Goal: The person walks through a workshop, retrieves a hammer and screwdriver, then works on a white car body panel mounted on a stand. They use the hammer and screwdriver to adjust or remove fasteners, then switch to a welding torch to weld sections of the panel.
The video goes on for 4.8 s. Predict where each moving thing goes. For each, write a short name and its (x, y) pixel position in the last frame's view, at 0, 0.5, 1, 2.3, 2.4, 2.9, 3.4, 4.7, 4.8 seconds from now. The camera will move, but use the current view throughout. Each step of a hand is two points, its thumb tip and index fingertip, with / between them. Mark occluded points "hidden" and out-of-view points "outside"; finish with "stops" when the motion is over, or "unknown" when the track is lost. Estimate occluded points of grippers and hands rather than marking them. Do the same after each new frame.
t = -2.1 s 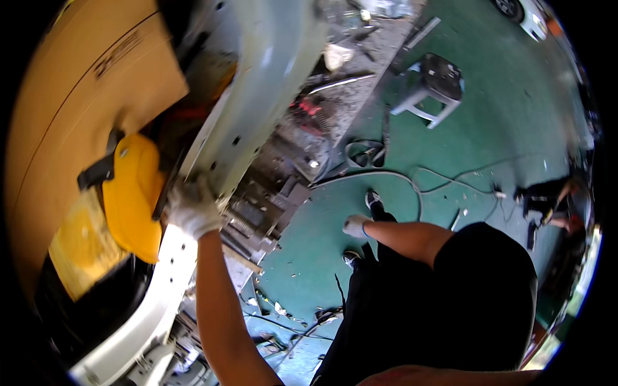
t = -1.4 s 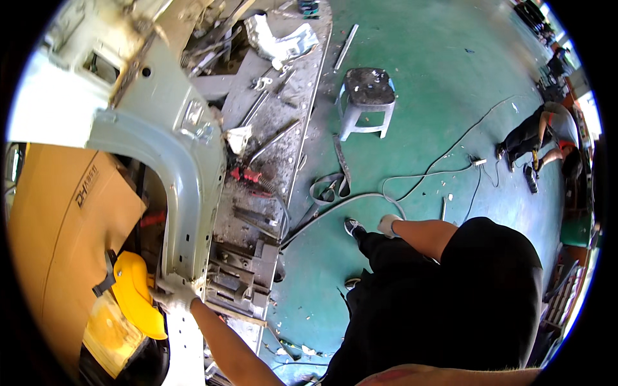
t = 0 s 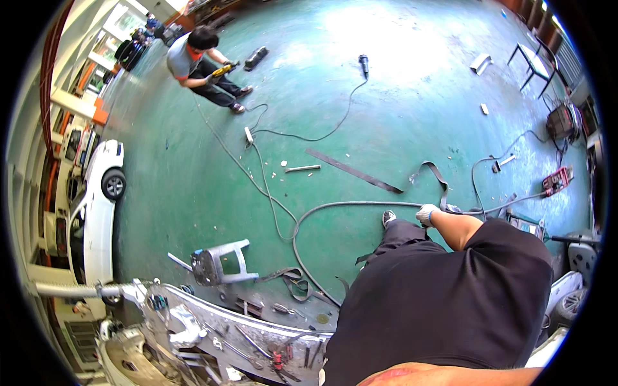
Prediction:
left hand: (341, 314)/(345, 317) (303, 235)/(303, 238) (340, 176)/(333, 182) (449, 75)/(445, 80) (447, 72)/(443, 78) (450, 30)/(448, 34) (461, 28)/(458, 31) (505, 22)/(504, 23) (510, 27)/(508, 27)
right hand: (422, 225)/(424, 223) (495, 61)/(489, 44) (524, 17)/outside unknown

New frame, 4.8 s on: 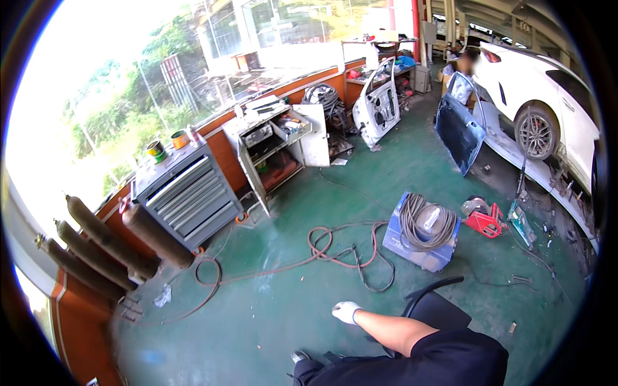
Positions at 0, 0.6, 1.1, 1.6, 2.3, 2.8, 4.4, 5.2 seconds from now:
green-handled screwdriver: hidden hidden hidden (293, 135) (322, 256) (249, 305) hidden outside
left hand: (279, 380)/(286, 384) (221, 267)/(224, 273) (242, 166)/(238, 170) (238, 164)/(237, 169) (249, 176)/(247, 176) (283, 197)/(284, 198) unknown
right hand: (332, 313)/(334, 311) (346, 292)/(349, 297) (303, 168)/(306, 172) (290, 138)/(294, 140) (313, 255)/(313, 261) (246, 298)/(245, 302) (262, 379)/(259, 377) outside

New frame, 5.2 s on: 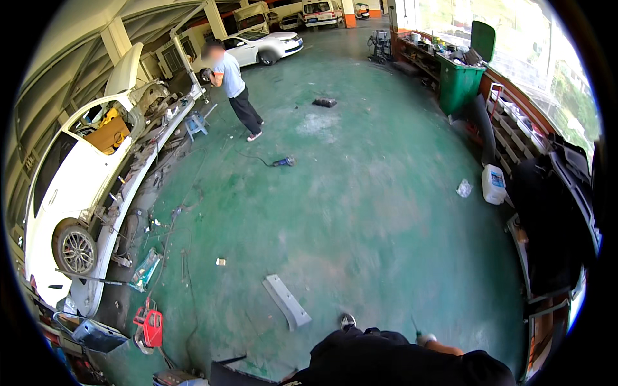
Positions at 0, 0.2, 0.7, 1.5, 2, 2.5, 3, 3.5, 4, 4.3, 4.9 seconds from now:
green-handled screwdriver: (418, 333) (404, 294) (365, 207) (302, 161) (275, 142) (245, 138) (225, 142) (183, 138) (158, 149) (150, 187) (151, 176)
left hand: (298, 366)/(299, 372) (284, 344)/(286, 348) (273, 274)/(275, 277) (234, 196)/(237, 200) (237, 197)/(239, 200) (210, 186)/(211, 187) (185, 182)/(186, 184) (168, 163)/(169, 166) (160, 152)/(160, 155) (154, 183)/(154, 184) (153, 174)/(153, 175)
right hand: (416, 339)/(419, 342) (411, 325)/(415, 329) (366, 218)/(371, 221) (324, 176)/(330, 179) (275, 147)/(280, 148) (244, 138)/(249, 139) (224, 142)/(228, 141) (182, 137)/(186, 139) (156, 144)/(158, 146) (160, 145)/(163, 147) (136, 134)/(137, 137)

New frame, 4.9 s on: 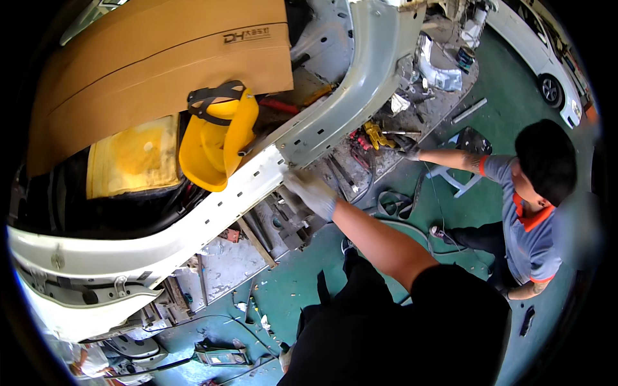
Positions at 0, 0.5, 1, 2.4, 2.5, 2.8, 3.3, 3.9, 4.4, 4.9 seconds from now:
green-handled screwdriver: (284, 347) (246, 305) (277, 249) (319, 209) stops
metal hammer: (253, 147) (249, 146) (348, 224) (305, 288) (306, 287) (312, 273) (317, 269) (316, 270) (314, 267) (326, 278)
left hand: (292, 346)/(291, 349) (259, 305)/(256, 305) (288, 260)/(287, 252) (323, 230)/(335, 223) stops
right hand: (285, 180)/(284, 186) (250, 136)/(251, 136) (331, 259)/(338, 237) (305, 280)/(304, 280) (306, 279)/(305, 278) (313, 266)/(313, 262) (317, 262)/(318, 256) (315, 264)/(315, 259) (311, 260)/(308, 256) (331, 271)/(330, 265)

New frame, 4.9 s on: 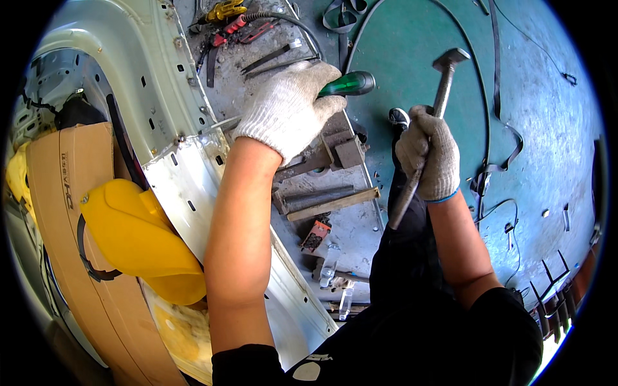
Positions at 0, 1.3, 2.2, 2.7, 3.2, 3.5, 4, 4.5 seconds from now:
metal hammer: (432, 133) (415, 147) (413, 148) (438, 136) (419, 143) (438, 134) (394, 150) (433, 140)
left hand: (340, 102)/(328, 75) (339, 108)/(331, 83) (338, 110)/(331, 85) (325, 102)/(317, 78) (322, 104)/(317, 80) (322, 102)/(315, 79) (323, 105)/(319, 82) (318, 100)/(316, 77)
right hand: (420, 118)/(410, 115) (397, 145)/(392, 142) (396, 148)/(391, 144) (426, 123)/(422, 122) (402, 139)/(396, 137) (424, 126)/(417, 122) (383, 144)/(378, 145) (417, 136)/(414, 133)

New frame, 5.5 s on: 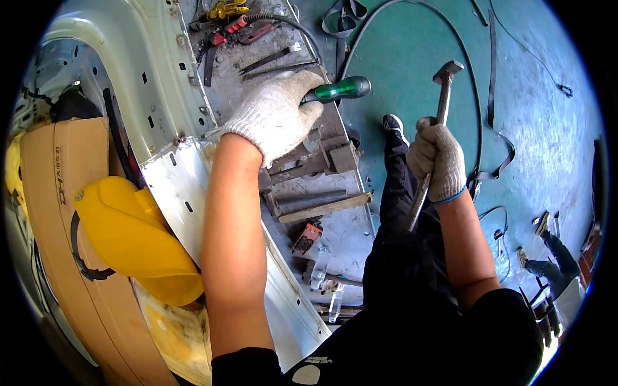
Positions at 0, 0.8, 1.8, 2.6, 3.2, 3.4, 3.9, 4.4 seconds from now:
metal hammer: (437, 141) (448, 147) (434, 145) (419, 153) (445, 136) (424, 140) (423, 145) (392, 146)
left hand: (317, 105)/(311, 85) (315, 106)/(309, 83) (315, 105)/(308, 83) (308, 93)/(300, 73) (305, 93)/(299, 76) (307, 92)/(301, 74) (308, 97)/(300, 76) (310, 103)/(305, 88)
right hand: (424, 130)/(421, 126) (437, 137)/(434, 132) (421, 135)/(417, 133) (404, 151)/(401, 147) (435, 121)/(429, 117) (402, 122)/(399, 119) (409, 139)/(405, 136) (380, 139)/(372, 141)

